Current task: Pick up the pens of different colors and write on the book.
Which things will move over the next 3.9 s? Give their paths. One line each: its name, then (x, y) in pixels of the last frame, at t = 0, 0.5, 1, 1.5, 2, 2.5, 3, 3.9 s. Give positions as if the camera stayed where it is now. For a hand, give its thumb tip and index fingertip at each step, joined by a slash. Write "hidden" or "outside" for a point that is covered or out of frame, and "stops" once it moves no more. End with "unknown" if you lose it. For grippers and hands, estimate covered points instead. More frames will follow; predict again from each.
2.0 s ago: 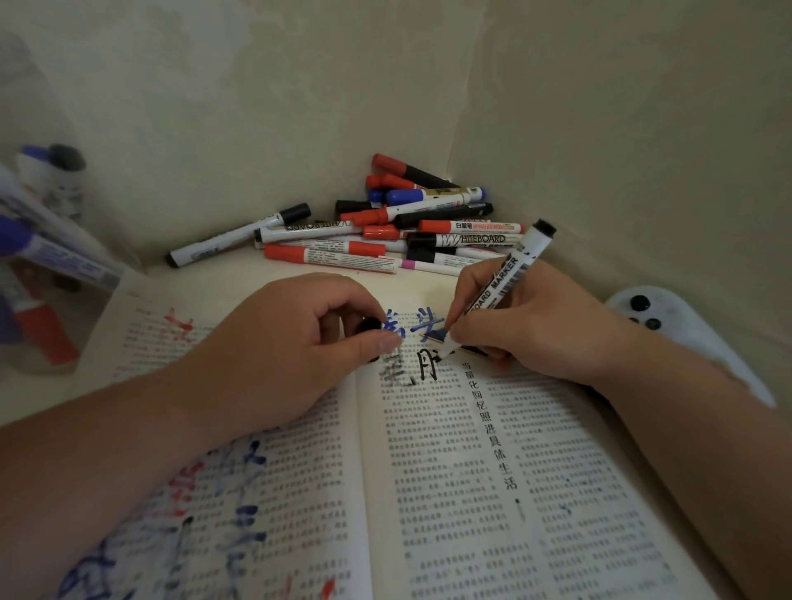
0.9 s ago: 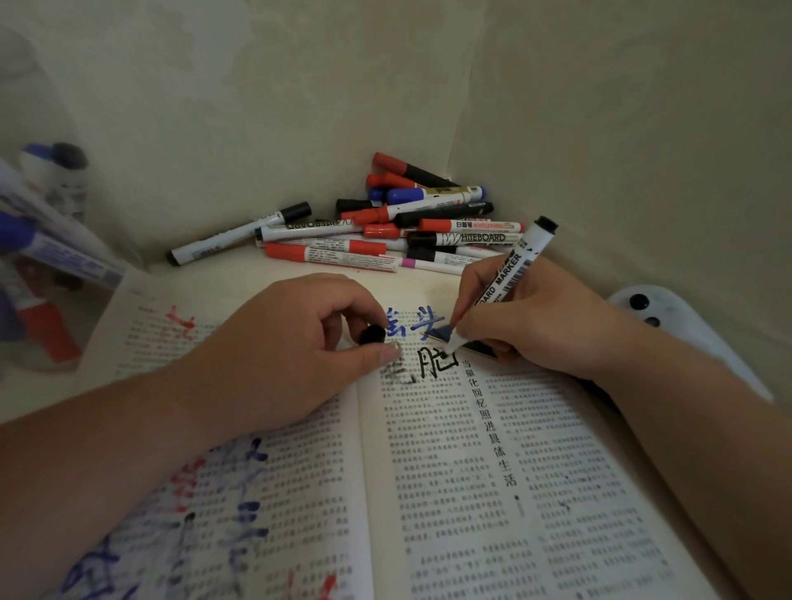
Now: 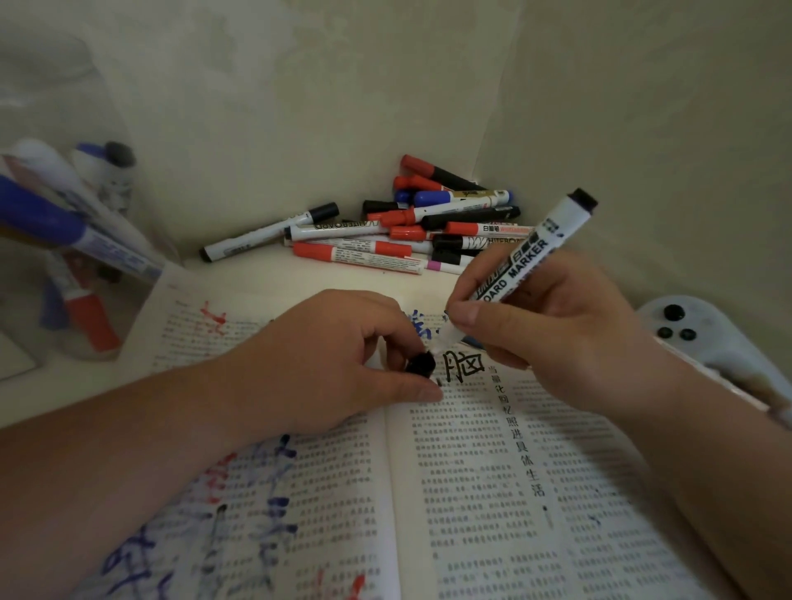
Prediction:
black whiteboard marker: (516, 267) (471, 297) (445, 302) (445, 294) (445, 286) (457, 129) (44, 276) (44, 276)
black marker cap: (421, 364) (427, 367) (420, 368) (402, 371) (394, 333) (371, 218) (63, 327) (63, 327)
red whiteboard marker: (359, 257) (359, 257) (359, 257) (359, 257) (359, 257) (359, 257) (359, 257) (430, 265)
left hand: (452, 397)/(433, 371) (452, 387)/(441, 380) (450, 384)/(434, 381) (431, 344)/(412, 360) (423, 332)/(413, 337) (355, 231)/(351, 257) (384, 275)/(361, 295) (394, 273)/(410, 260)
right hand: (458, 311)/(460, 313) (442, 300)/(439, 246) (439, 280)/(455, 214) (472, 249)/(486, 200) (490, 240)/(500, 207) outside outside (393, 265)/(386, 261)

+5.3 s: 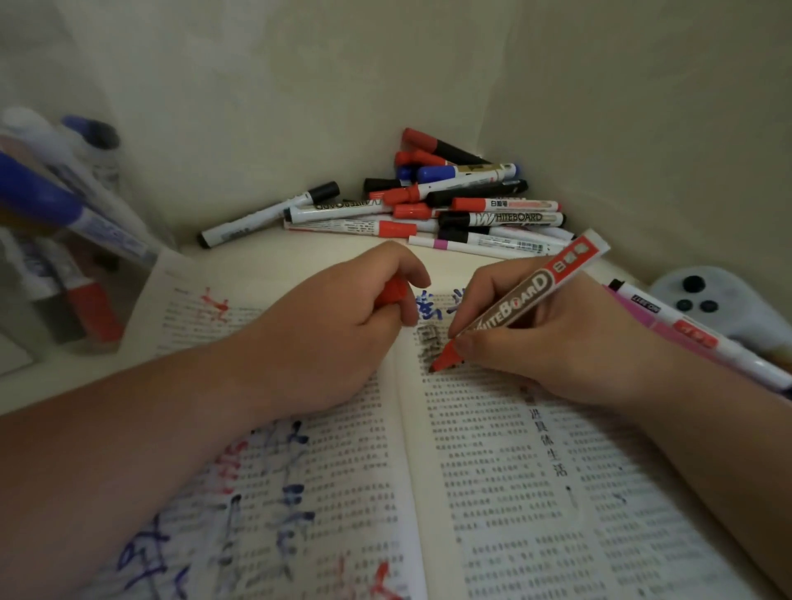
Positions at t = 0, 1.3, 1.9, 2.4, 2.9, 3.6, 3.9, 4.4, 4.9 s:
red whiteboard marker: (522, 299) (519, 308) (522, 288) (521, 296) (531, 293) (536, 285) (537, 284) (535, 287) (549, 231)
red marker cap: (394, 292) (421, 303) (417, 309) (418, 310) (417, 309) (415, 309) (415, 306) (421, 311) (442, 342)
left hand: (398, 301)/(435, 284) (439, 314)/(444, 288) (424, 329)/(438, 296) (422, 331)/(438, 300) (448, 325)/(440, 307) (434, 317)/(454, 294) (433, 319)/(450, 292) (442, 329)/(449, 275) (463, 354)/(472, 237)
right hand: (449, 340)/(458, 340) (453, 352)/(455, 358) (450, 336)/(467, 345) (454, 349)/(469, 357) (474, 346)/(477, 349) (478, 336)/(492, 342) (489, 340)/(498, 346) (485, 344)/(480, 338) (489, 288)/(496, 280)

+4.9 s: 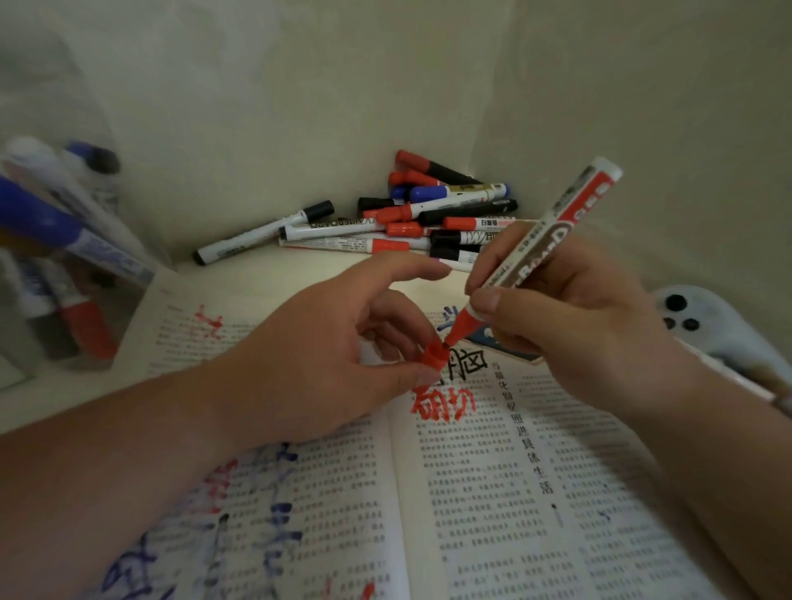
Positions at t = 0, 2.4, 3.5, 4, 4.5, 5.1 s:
red whiteboard marker: (535, 251) outside (107, 189) stops
red marker cap: (433, 359) outside hidden hidden hidden hidden
red whiteboard marker: (345, 244) hidden hidden (481, 266) (488, 305) (570, 255)
red marker cap: (391, 246) hidden hidden (486, 351) (401, 327) (401, 314)
left hand: (451, 372)/(458, 258) (359, 262)/(359, 272) (356, 266)/(364, 278) (437, 313)/(414, 306) (454, 318)/(480, 296) (461, 323)/(464, 291)

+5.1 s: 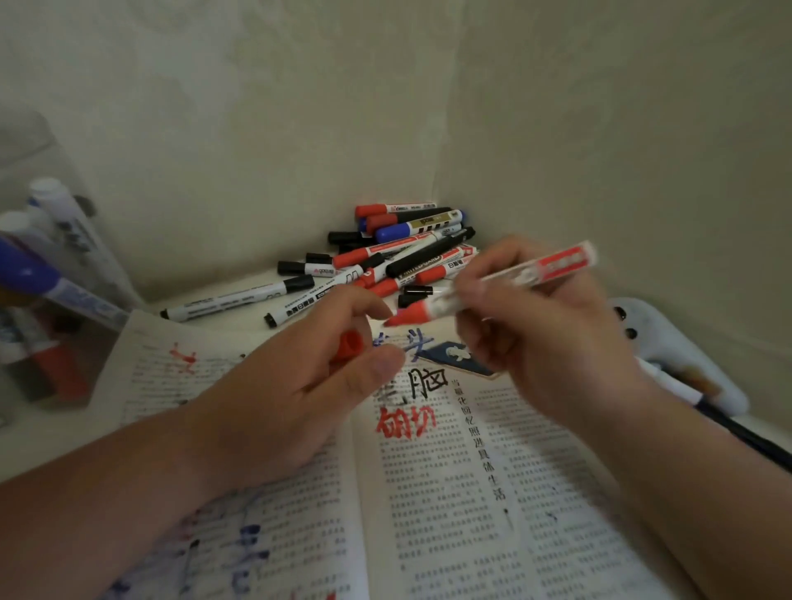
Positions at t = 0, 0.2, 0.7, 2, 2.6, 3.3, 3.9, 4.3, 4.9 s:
red whiteboard marker: (493, 285) (537, 302) (515, 326) (509, 338) (507, 341) (507, 300) (445, 312) (424, 314) (431, 326)
red marker cap: (349, 344) (343, 328) (380, 357) (385, 361) (386, 364) (405, 389) (413, 383) (409, 385) (405, 394)
left hand: (399, 350)/(410, 318) (358, 340)/(393, 310) (413, 378)/(402, 353) (397, 380)/(411, 359) (399, 396)/(410, 344) (422, 423)/(419, 379) (418, 404)/(430, 345) (416, 401)/(418, 366) (362, 314)/(371, 307)
right hand: (454, 299)/(469, 298) (513, 308)/(489, 320) (456, 377)/(462, 370) (446, 386)/(453, 384) (455, 397)/(464, 396) (452, 333)/(443, 342) (414, 311)/(457, 204) (418, 309)/(423, 245) (425, 315)/(442, 231)

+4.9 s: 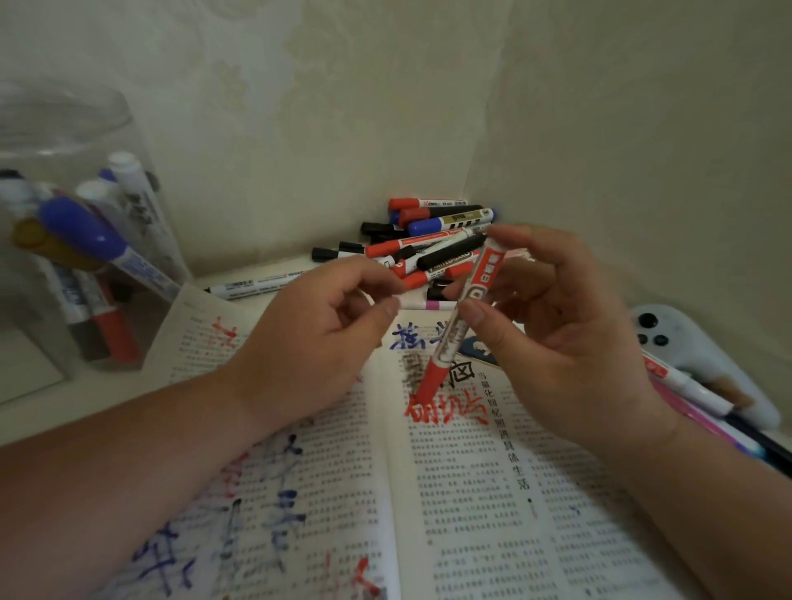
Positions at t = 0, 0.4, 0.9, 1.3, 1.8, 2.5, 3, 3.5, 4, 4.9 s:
red whiteboard marker: (460, 319) (443, 245) outside (97, 284) stops
red marker cap: (429, 384) (390, 308) (3, 73) (71, 216) (127, 332) stops
thin white pen with pink band: (433, 304) (433, 304) (433, 304) (433, 304) (433, 304) (433, 304) (433, 304) (433, 304) (433, 304) (469, 353)
left hand: (398, 300)/(409, 294) (341, 279)/(350, 269) (333, 270)/(337, 264) (344, 277)/(349, 269) (338, 279)/(342, 272) (358, 299)/(375, 291) (358, 301)/(372, 294) (364, 301)/(378, 296) (424, 323)/(410, 289) (445, 372)/(444, 359)
right hand: (463, 304)/(487, 224) (451, 176)/(485, 118) outside outside outside (497, 264)/(492, 254) (436, 246)/(473, 251) (440, 237)/(449, 253) (446, 269)/(434, 258) (451, 236)/(459, 222)

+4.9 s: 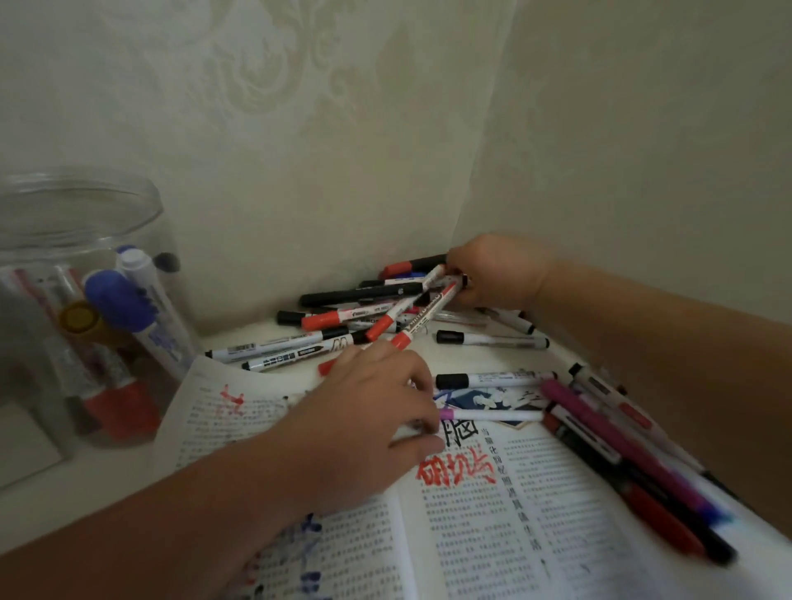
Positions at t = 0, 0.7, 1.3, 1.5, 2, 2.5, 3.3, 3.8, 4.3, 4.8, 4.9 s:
black whiteboard marker: hidden (524, 175) (528, 247) (493, 246) (446, 300) (471, 344) (497, 356) (536, 348) (559, 405) (579, 405) (581, 390)
black marker cap: hidden (488, 107) (543, 190) (507, 190) (387, 307) (397, 356) hidden hidden (405, 409) hidden hidden
red-labelled marker with black cap: hidden (624, 359) (491, 424) (460, 419) (328, 365) (350, 379) (352, 397) (347, 401) (360, 415) (353, 411) (352, 409)
thin white pen with pink band: (476, 414) (443, 376) (379, 333) (406, 382) (329, 416) (345, 437) (314, 447) (310, 457) (336, 426) (333, 421) (332, 418)
left hand: (457, 435)/(451, 419) (405, 379)/(421, 380) (450, 332)/(430, 341) (506, 430)/(475, 377) (379, 339)/(372, 342) (414, 342)/(405, 357) (419, 375)/(396, 419) (417, 385)/(389, 425) (418, 421)/(404, 408) (425, 409)/(399, 431) (426, 404)/(398, 430)
right hand: (446, 292)/(452, 278) (535, 210)/(550, 235) (507, 267)/(508, 296) (475, 272)/(478, 307) (512, 291)/(506, 301) (444, 328)/(439, 350) (484, 346)/(458, 358) (484, 357)/(505, 365) (498, 423)/(510, 434) (509, 434)/(521, 430) (517, 431)/(529, 429)

